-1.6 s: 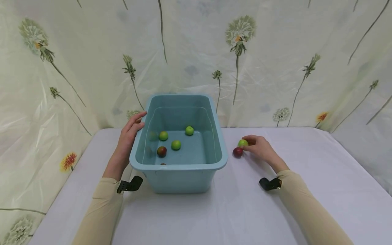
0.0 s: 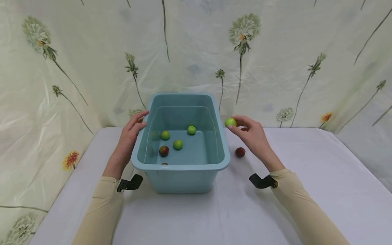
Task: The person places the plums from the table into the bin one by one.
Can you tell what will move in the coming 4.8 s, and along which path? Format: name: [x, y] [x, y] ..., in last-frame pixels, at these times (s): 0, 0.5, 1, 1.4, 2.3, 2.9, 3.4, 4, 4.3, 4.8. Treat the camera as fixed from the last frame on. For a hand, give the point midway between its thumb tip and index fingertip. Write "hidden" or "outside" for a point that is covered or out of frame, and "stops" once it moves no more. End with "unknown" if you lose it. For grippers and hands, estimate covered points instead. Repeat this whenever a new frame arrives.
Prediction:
green plum: [230, 123] [229, 112] [214, 107] [196, 113] [200, 133] stops
right hand: [236, 122] [235, 113] [221, 108] [203, 113] [196, 123] [199, 118] [212, 114] [230, 118] [240, 129] [247, 144]

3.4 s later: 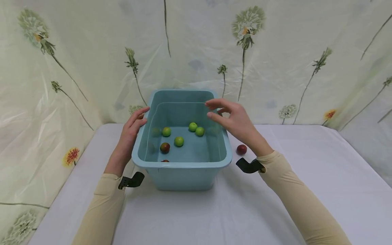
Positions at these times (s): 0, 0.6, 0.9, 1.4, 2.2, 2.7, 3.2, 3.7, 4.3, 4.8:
dark red plum: [241, 149] [241, 149] [241, 149] [241, 149] [244, 149] [244, 146] [243, 135] [239, 121] [227, 111] [209, 108]
right hand: [214, 111] [233, 115] [242, 127] [249, 141] [249, 148] [249, 144] [249, 133] [244, 120] [233, 110] [216, 108]

